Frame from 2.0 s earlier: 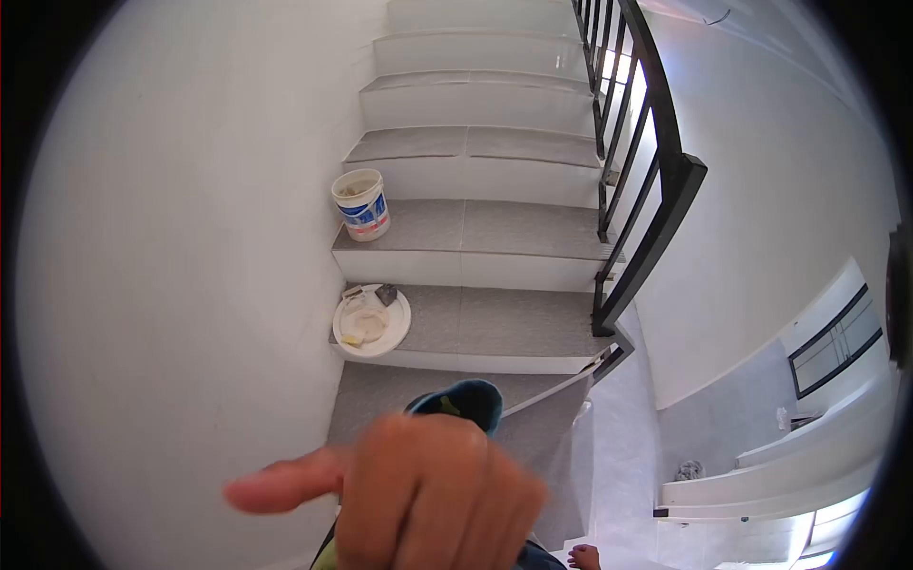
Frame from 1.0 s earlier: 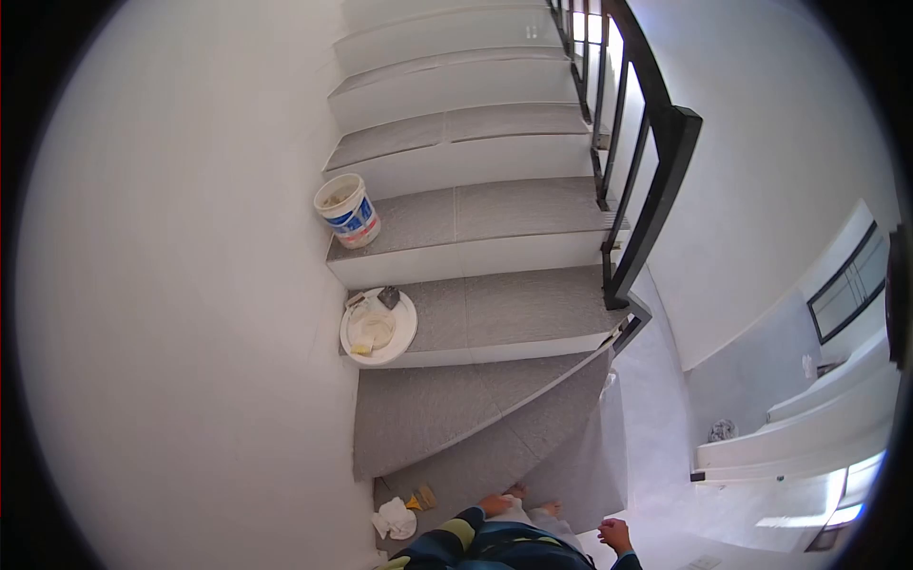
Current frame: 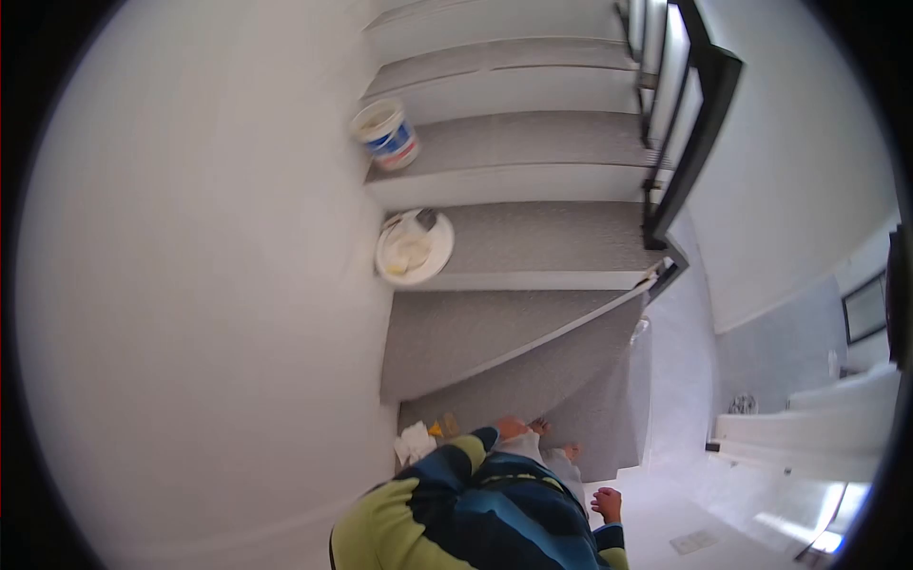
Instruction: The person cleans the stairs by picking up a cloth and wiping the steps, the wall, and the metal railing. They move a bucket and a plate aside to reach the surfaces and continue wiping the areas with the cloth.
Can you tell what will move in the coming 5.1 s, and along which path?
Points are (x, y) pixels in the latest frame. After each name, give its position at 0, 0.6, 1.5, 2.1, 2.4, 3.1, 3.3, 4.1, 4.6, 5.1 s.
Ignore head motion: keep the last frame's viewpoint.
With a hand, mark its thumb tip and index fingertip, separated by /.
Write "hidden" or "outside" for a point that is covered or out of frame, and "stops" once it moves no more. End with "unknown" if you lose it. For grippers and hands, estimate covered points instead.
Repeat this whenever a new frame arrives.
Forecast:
white cloth: (414, 443) (414, 443) (414, 443) (414, 443) (414, 443) (414, 443) (414, 442) (362, 459) (431, 381) (463, 254)
left hand: (525, 428)/(523, 430) (528, 426)/(522, 427) (521, 417)/(521, 415) (495, 439)/(496, 436) (484, 416)/(485, 420) (426, 446)/(425, 448) (425, 445)/(412, 452) (319, 464)/(311, 452) (415, 380)/(439, 365) (420, 350)/(432, 354)
right hand: (596, 491)/(596, 487) (605, 481)/(603, 479) (594, 485)/(591, 486) (620, 447)/(621, 444) (602, 439)/(601, 436) (652, 453)/(651, 456) (653, 457)/(654, 459) (409, 456)/(391, 425) (436, 409)/(419, 370) (451, 230)/(451, 202)

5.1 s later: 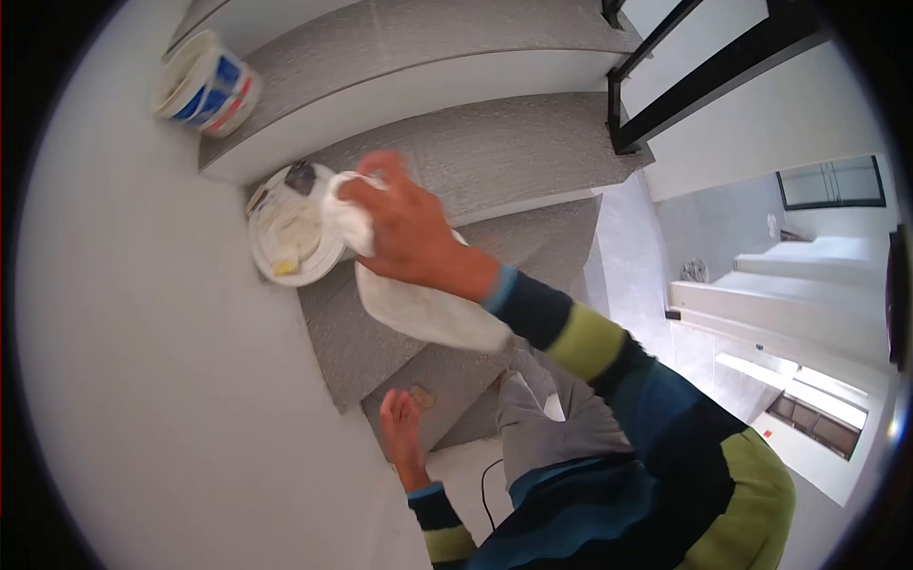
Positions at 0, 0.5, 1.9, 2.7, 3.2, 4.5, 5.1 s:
white cloth: (407, 292) (432, 171) (538, 6) (524, 15) (520, 32) (511, 50) outside
left hand: (381, 406)/(391, 389) (425, 353)/(422, 358) (353, 518)/(351, 512) (277, 320)/(272, 315) (478, 29)/(476, 39) (517, 12)/(514, 11) outside
right hand: (360, 240)/(345, 191) (426, 173)/(415, 154) (543, 21)/(539, 4) (517, 31)/(523, 13) (529, 47)/(553, 34) (518, 73)/(523, 87) outside

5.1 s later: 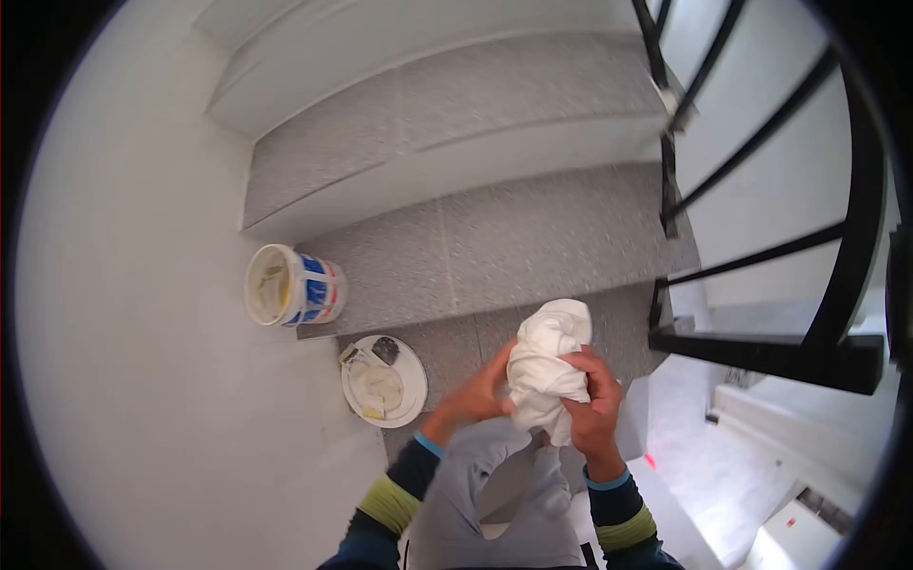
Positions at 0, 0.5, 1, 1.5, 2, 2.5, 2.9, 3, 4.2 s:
white cloth: (548, 365) (191, 348) (117, 178) (299, 150) (438, 79) outside outside outside outside
left hand: (518, 399)/(528, 338) (176, 384)/(231, 334) (135, 449)/(163, 399) (285, 475)/(297, 468) (235, 396)/(241, 393) (359, 117)/(345, 124) outside outside (468, 62)/(477, 68)
right hand: (556, 388)/(563, 357) (230, 482)/(164, 339) (106, 203)/(133, 110) (274, 184)/(281, 131) (443, 88)/(426, 60) outside outside outside outside

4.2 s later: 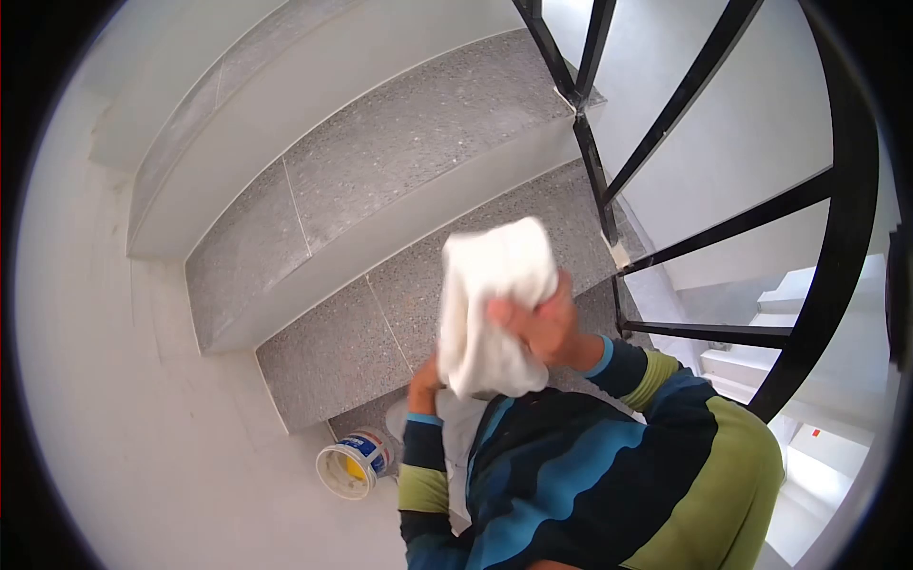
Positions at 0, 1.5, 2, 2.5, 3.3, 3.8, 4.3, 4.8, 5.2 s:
white cloth: (492, 304) (489, 343) (554, 305) (598, 363) (637, 308) (637, 301) (636, 300) (618, 336) (608, 353)
left hand: (459, 351)/(460, 331) (495, 356)/(503, 347) (549, 304)/(552, 288) (599, 355)/(606, 339) (632, 336)/(628, 313) (629, 335)/(622, 308) (623, 331)/(613, 304) (592, 381)/(598, 354) (567, 396)/(587, 365)
right hand: (491, 302)/(482, 278) (456, 288)/(457, 269) (538, 232)/(560, 229) (631, 298)/(636, 296) (623, 232)/(630, 219) (628, 212)/(636, 206) (614, 206)/(620, 204) (640, 278)/(645, 275) (658, 287)/(675, 254)

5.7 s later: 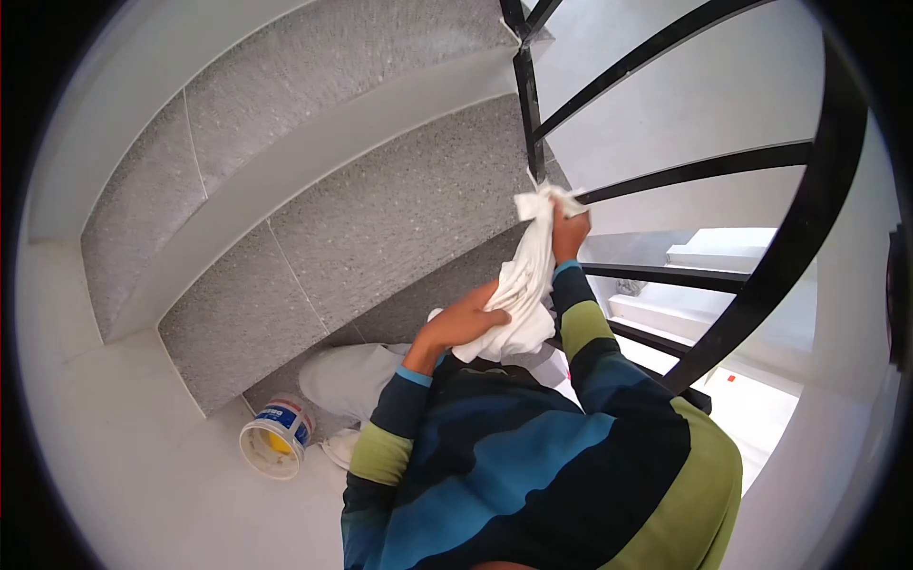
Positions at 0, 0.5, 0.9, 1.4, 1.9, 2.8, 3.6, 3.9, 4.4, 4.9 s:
white cloth: (528, 278) (537, 286) (564, 261) (553, 272) (557, 270) (550, 278) (418, 217) (503, 122) (321, 202) (463, 163)
left hand: (508, 314)/(518, 277) (529, 327)/(537, 295) (553, 312)/(556, 278) (541, 314)/(539, 286) (540, 317)/(538, 289) (539, 322)/(538, 288) (412, 356)/(412, 316) (516, 166)/(506, 139) (326, 240)/(336, 213) (446, 204)/(452, 178)
right hand: (554, 202)/(570, 200) (550, 205)/(563, 202) (573, 182)/(575, 179) (568, 175)/(574, 180) (582, 174)/(587, 172) (571, 200)/(578, 200) (459, 120)/(453, 87) (447, 31)/(463, 18) (243, 141)/(252, 98) (455, 53)/(466, 42)

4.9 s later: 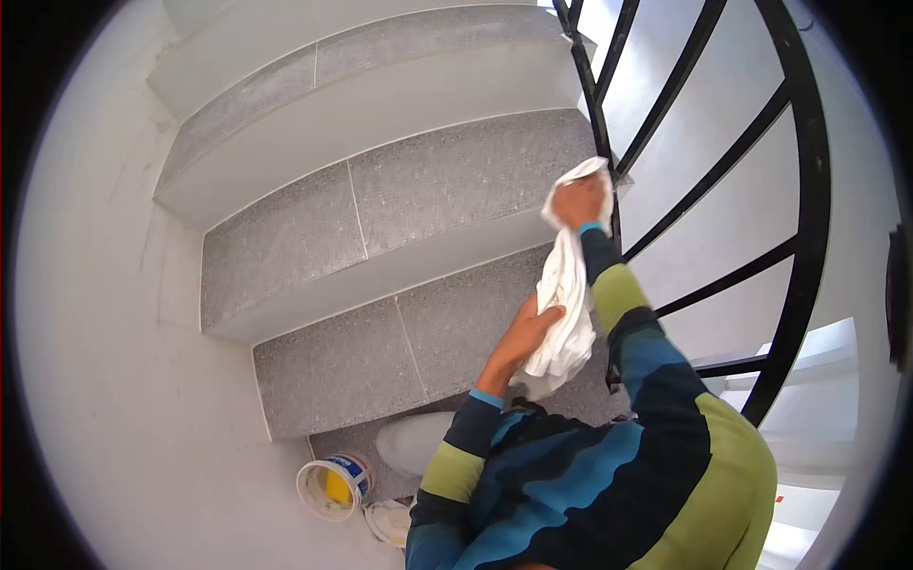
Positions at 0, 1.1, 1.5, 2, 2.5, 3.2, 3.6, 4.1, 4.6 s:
white cloth: (566, 282) (556, 240) (422, 295) (404, 478) (427, 447) (471, 360) (547, 281) (330, 377) (518, 282)
left hand: (564, 305)/(565, 290) (543, 265)/(536, 237) (443, 353)/(425, 313) (389, 534)/(357, 506) (395, 470)/(390, 451) (491, 420)/(514, 386) (536, 290)/(556, 292) (313, 409)/(341, 381) (498, 283)/(527, 279)
right hand: (561, 191)/(569, 183) (542, 142)/(550, 137) (329, 238)/(334, 228) (316, 437)/(306, 445) (360, 400)/(346, 402) (467, 310)/(449, 280) (512, 192)/(521, 190) (270, 317)/(284, 307) (485, 174)/(499, 182)

